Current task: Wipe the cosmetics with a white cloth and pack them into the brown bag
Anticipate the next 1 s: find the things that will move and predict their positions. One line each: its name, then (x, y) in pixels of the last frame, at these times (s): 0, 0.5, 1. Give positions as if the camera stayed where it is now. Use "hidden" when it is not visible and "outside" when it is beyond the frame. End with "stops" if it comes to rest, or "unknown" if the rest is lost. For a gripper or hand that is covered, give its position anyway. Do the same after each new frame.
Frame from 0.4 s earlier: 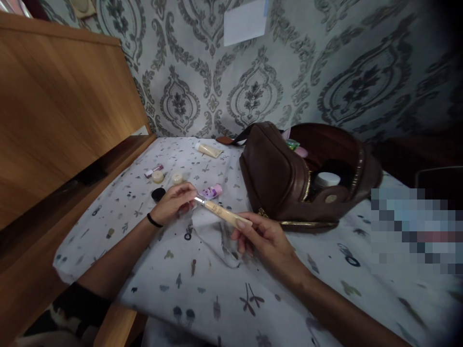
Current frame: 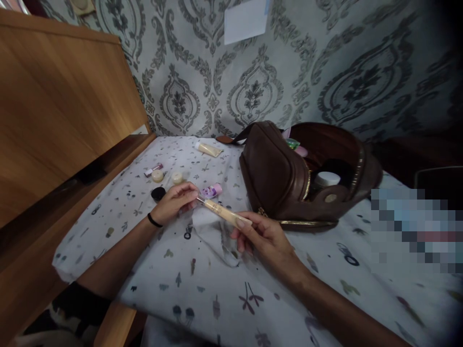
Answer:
beige cosmetic tube with silver cap: (224, 212) (225, 212) (229, 204)

